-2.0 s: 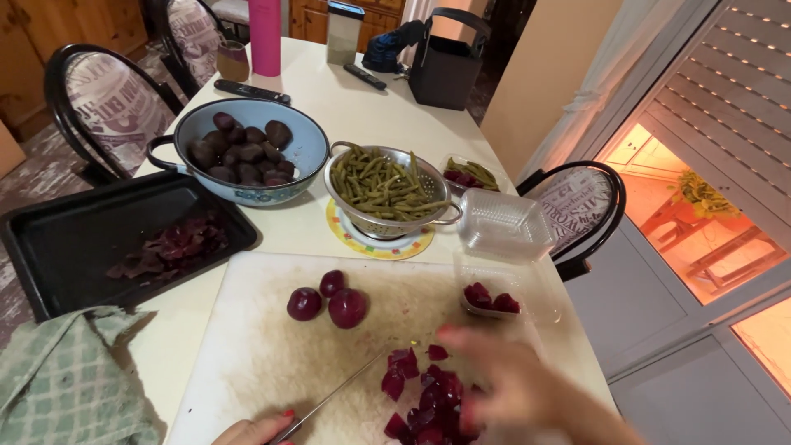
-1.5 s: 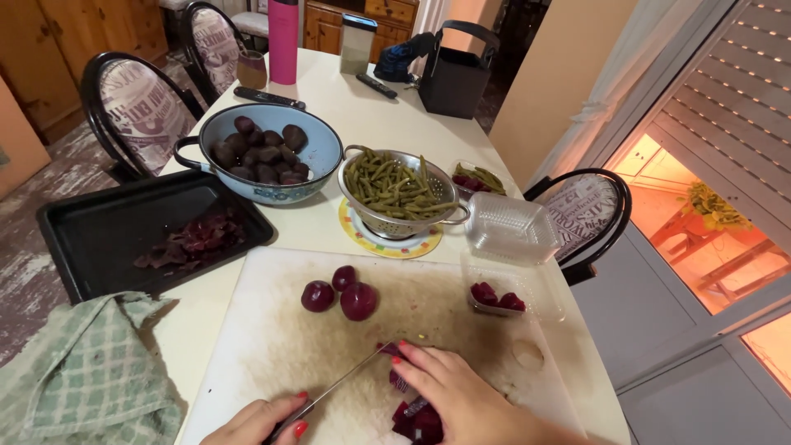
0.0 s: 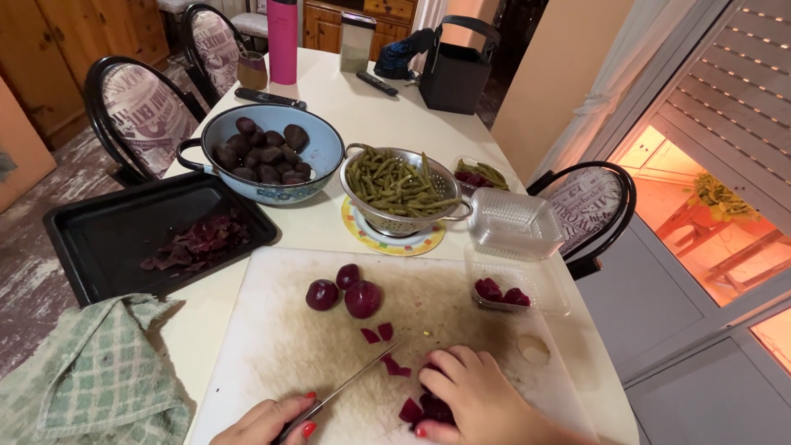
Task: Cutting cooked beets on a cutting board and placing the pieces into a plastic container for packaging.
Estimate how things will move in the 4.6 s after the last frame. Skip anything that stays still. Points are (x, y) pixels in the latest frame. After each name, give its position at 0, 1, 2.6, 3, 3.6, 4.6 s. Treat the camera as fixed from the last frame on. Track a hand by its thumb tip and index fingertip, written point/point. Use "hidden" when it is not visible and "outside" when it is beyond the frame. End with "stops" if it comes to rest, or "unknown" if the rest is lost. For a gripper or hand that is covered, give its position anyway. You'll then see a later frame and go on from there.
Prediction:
kitchen knife with black handle: (329, 398) (334, 393) (339, 396) (339, 395) hidden (338, 412)
chopped beet pieces: (431, 407) (453, 391) stops
left hand: (310, 421)/(314, 402) (303, 431)/(307, 402) (310, 410)/(311, 409) (301, 436)/(314, 405) unknown
right hand: (417, 433)/(425, 381) (507, 263)/(504, 252) (522, 292)/(523, 291) (499, 295)/(517, 295) (507, 334)/(510, 339) (486, 401)/(460, 357)

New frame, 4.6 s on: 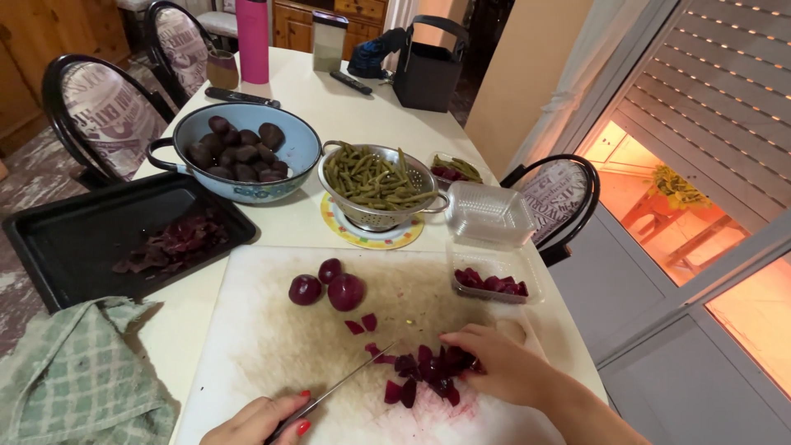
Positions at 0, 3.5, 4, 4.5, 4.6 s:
kitchen knife with black handle: (326, 396) (319, 386) (322, 386) (305, 378) (306, 381)
left hand: (305, 419)/(308, 400) (294, 418)/(298, 388) (301, 415)/(306, 391) (291, 404)/(293, 380) (291, 404)/(292, 380)
right hand: (467, 377)/(442, 339) (499, 276)/(486, 268) (500, 251)/(486, 253) (390, 300)/(381, 295) (395, 293)/(377, 294)

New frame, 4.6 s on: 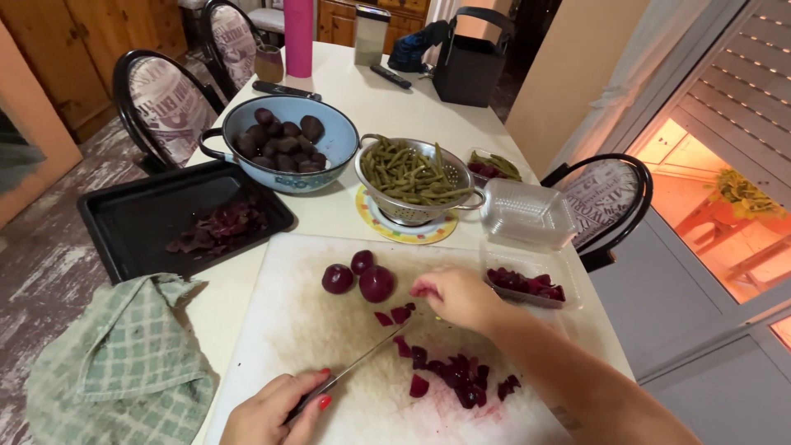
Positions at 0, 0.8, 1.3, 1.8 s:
chopped beet pieces: (461, 376) (433, 388) (452, 388) (427, 390)
right hand: (431, 295)/(412, 294) (389, 360)/(376, 326) (383, 344)/(384, 340) (396, 404)/(408, 378)

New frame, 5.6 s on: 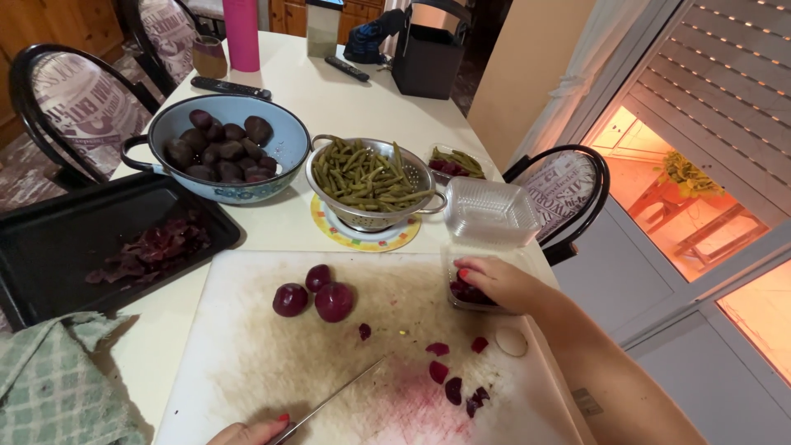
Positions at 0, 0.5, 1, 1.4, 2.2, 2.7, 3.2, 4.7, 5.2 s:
kitchen knife with black handle: hidden hidden (313, 419) (309, 423) (304, 432) (307, 436) (302, 438) (322, 423) (301, 437)
small clear plastic container: (482, 282) (469, 292) (446, 294) stops
chopped beet pieces: (467, 289) (458, 294) (445, 300) stops
right hand: (465, 272)/(457, 265) (424, 295)/(422, 300) (469, 345)/(452, 327) (420, 413)/(414, 357) (459, 380)/(463, 375) (469, 391)/(480, 394) (460, 394)/(479, 397) (446, 292)/(431, 291) (435, 308)/(426, 302)

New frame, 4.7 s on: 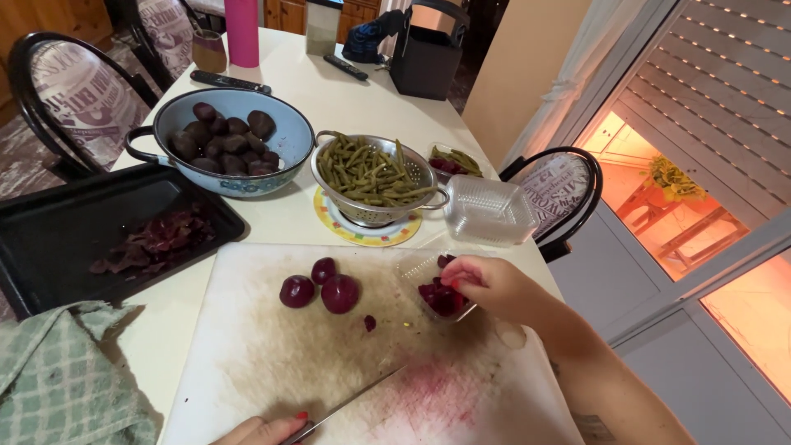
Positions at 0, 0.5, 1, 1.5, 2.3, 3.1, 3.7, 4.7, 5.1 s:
kitchen knife with black handle: (336, 409) (324, 419) (275, 384) (264, 425) (291, 394) (243, 393) (259, 424) outside (255, 419)
large peeled beet: (340, 293) (340, 293) (339, 296) (337, 376) (334, 379) (341, 399) (367, 409) (367, 409) (353, 387)
left hand: outside/(308, 422) (300, 441)/(303, 425) (243, 434)/(246, 403) outside/(248, 422) (277, 431)/(303, 394) (203, 437)/(225, 399) outside/(233, 435) outside outside/(235, 431)
right hand: (458, 282)/(443, 282) (446, 298)/(437, 293) (328, 319)/(339, 276) (342, 432)/(324, 350) (341, 403)/(322, 367) (343, 437)/(343, 398) (376, 396)/(387, 403) outside/(343, 408) (335, 426)/(353, 365)

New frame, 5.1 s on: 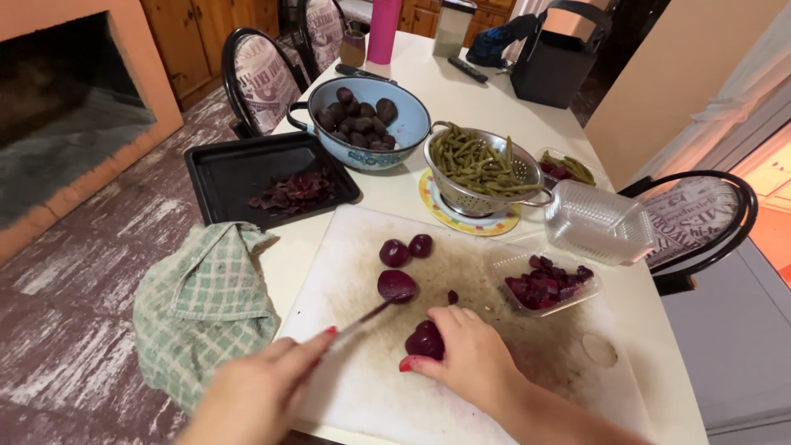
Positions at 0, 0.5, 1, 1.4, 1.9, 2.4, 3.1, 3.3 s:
kitchen knife with black handle: (349, 329) (411, 332) (392, 350) (411, 345) (399, 353) (395, 370) (413, 362) (393, 378)
left hand: (310, 373)/(332, 333) (379, 387)/(398, 339) (351, 422)/(373, 356) (379, 392)/(399, 350) (354, 419)/(380, 360) (352, 425)/(380, 371) (382, 404)/(404, 359) (351, 428)/(376, 378)
right hand: (406, 364)/(430, 321) (425, 361)/(441, 337) (425, 363)/(442, 339) (424, 360)/(446, 344) (429, 365)/(458, 360) stops

